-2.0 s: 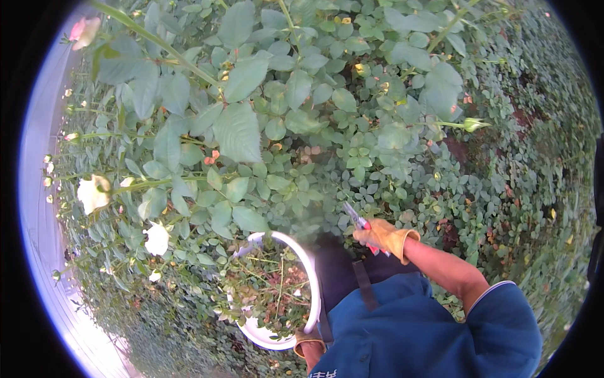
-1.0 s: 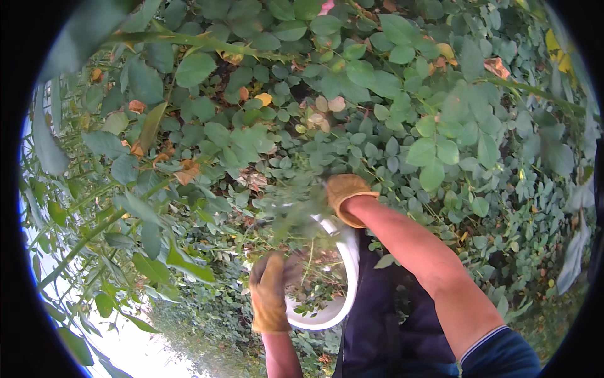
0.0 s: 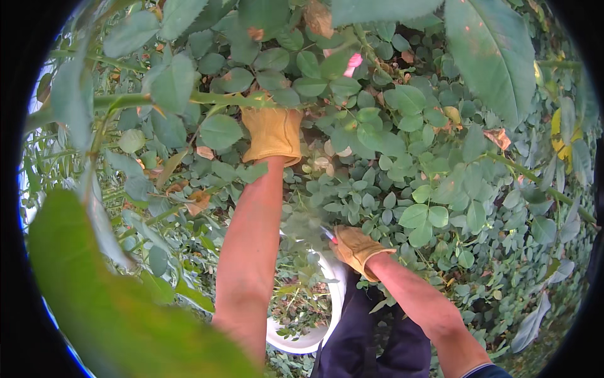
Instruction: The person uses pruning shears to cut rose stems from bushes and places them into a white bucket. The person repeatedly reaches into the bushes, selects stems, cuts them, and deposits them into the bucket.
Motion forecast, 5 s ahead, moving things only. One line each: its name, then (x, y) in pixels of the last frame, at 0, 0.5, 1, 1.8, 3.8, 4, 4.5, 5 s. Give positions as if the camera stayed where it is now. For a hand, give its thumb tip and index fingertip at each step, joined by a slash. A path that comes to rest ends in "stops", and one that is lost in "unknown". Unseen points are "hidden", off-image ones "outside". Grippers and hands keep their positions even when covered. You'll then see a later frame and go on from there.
red-handled pruning shears: (331, 237) (337, 232) (342, 231) (375, 244) (333, 178) (331, 183) (319, 165) (338, 118)
pink rose bloom: (352, 64) (186, 141) (378, 217) (356, 241) (291, 292) stops
left hand: (290, 96)/(279, 82) (257, 114)/(244, 109) (321, 192)/(319, 185) (347, 239)/(347, 223) (264, 291)/(270, 292) (300, 190)/(303, 183) (317, 166)/(313, 157) (276, 165)/(269, 154)
right hand: (333, 245)/(339, 241) (335, 241)/(342, 236) (342, 244)/(350, 238) (361, 252)/(368, 254) (330, 188)/(339, 184) (327, 192)/(335, 185) (305, 177)/(317, 163) (321, 131)/(331, 130)

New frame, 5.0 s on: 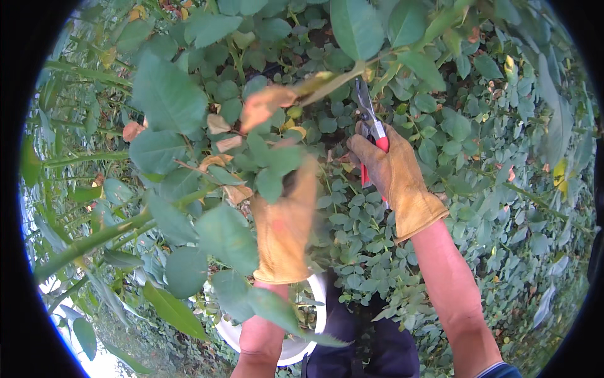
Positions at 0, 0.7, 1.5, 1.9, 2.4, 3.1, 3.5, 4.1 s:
red-handled pruning shears: (374, 128) (361, 144) (409, 282) (426, 302) (433, 307) (509, 135) (506, 90) (488, 102)
left hand: (309, 161)/(296, 149) (288, 158)/(277, 148) (330, 198)/(314, 186) (450, 248)/(448, 227) (565, 121)/(523, 84) (557, 119)/(509, 83) (566, 106)/(518, 77) (508, 50)/(486, 49)
right hand: (358, 136)/(361, 138) (339, 162)/(349, 162) (394, 288)/(390, 289) (415, 312)/(409, 310) (424, 317)/(417, 319) (513, 146)/(500, 149) (509, 96)/(503, 103) (493, 109)/(485, 116)

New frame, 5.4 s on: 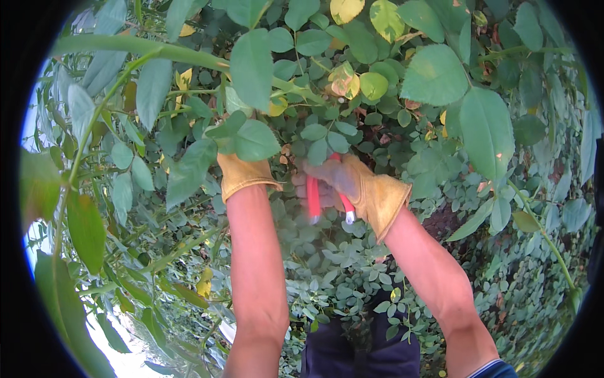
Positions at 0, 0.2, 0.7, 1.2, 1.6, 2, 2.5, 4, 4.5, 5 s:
red-handled pruning shears: (322, 161) (316, 153) (307, 152) (300, 152) (301, 141) (298, 135) (331, 196) (409, 298) (300, 183) (208, 187)
leafy rose stems with reddish leaves: hidden hidden hidden (186, 122) (178, 125) (179, 126) (193, 143) (310, 253) (152, 203) (152, 223)
left hand: (226, 106)/(233, 90) (223, 110)/(226, 94) (218, 118)/(230, 102) (217, 97)/(222, 88) (223, 87)/(226, 79) (225, 95)/(229, 88) (231, 132)/(238, 123) (304, 286)/(319, 258) (178, 207)/(190, 196) (186, 222)/(202, 214)
right hand: (300, 159)/(298, 164) (293, 159)/(290, 161) (288, 145)/(284, 152) (284, 159)/(281, 169) (287, 147)/(283, 161) (282, 143)/(280, 155) (316, 209)/(315, 219) (399, 307)/(397, 315) (290, 202)/(304, 193) (218, 192)/(218, 183)

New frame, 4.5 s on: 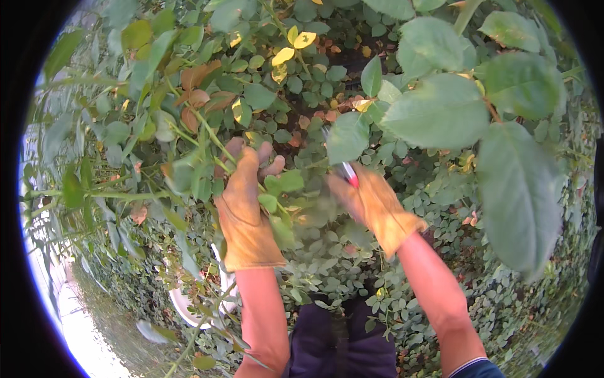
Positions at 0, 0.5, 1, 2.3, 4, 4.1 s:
red-handled pruning shears: (346, 170) (250, 143) (258, 147) (281, 117) (291, 124) (292, 124)
leafy rose stems with reddish leaves: (203, 132) (186, 155) (187, 151) (189, 150) (186, 158) (185, 160)
leafy rose stem with pale pink bud: hidden (182, 85) (182, 85) (182, 85) (207, 93) (208, 93)
left hand: (246, 147)/(242, 143) (240, 166)/(245, 166) (238, 164)/(251, 160) (245, 161)/(232, 159) (254, 172)/(239, 165) (251, 171)/(238, 166)
right hand: (335, 182)/(343, 179) (260, 152)/(261, 143) (262, 162)/(261, 146) (274, 128)/(271, 139) (277, 125)/(274, 131) (278, 125)/(275, 132)

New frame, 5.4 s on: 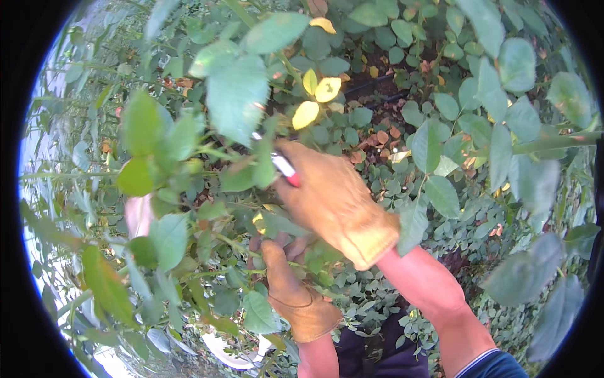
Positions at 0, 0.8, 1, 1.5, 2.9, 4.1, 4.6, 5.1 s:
red-handled pruning shears: (282, 164) (448, 289) (465, 311) (473, 325) (399, 339) (406, 346) (414, 260) (309, 168)
leafy rose stems with reddish leaves: (222, 241) (319, 223) (366, 252) (438, 316) outside hidden hidden hidden
leafy rose stem with pale pink bud: (198, 153) (447, 307) (510, 327) (534, 336) outside hidden hidden hidden
left hand: (293, 249)/(271, 230) (333, 255)/(319, 235) (382, 288)/(375, 265) (433, 367)/(438, 343) outside/(256, 375) (311, 350)/(317, 344) (419, 319)/(407, 292) (217, 211)/(206, 169)
right hand: (281, 176)/(285, 164) (422, 316)/(419, 299) (446, 333)/(437, 314) (453, 338)/(445, 330) (397, 355)/(408, 337) (389, 344)/(391, 340) (403, 274)/(408, 262) (310, 199)/(314, 181)

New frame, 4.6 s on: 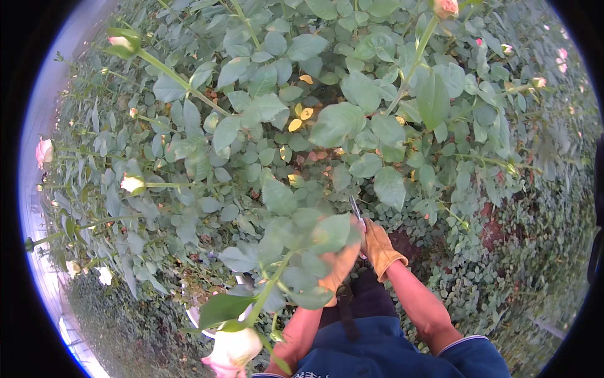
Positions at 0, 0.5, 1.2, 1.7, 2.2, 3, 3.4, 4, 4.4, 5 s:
red-handled pruning shears: (361, 221) (295, 157) (288, 160) (336, 135) (342, 133) stops
left hand: (357, 237)/(350, 224) (269, 151)/(253, 142) (230, 181)/(220, 185) (231, 156)/(226, 167) (268, 117)/(258, 118) (302, 143)/(299, 143) (303, 148)/(298, 146) (287, 129)/(285, 131) (271, 152)/(270, 155) (300, 133)/(298, 137)
right hand: (352, 228)/(357, 224) (294, 174)/(297, 166) (278, 168)/(284, 167) (324, 139)/(323, 141) (330, 136)/(331, 137) (327, 137)/(329, 138) (327, 136)/(329, 139) (328, 140)/(331, 139) stops

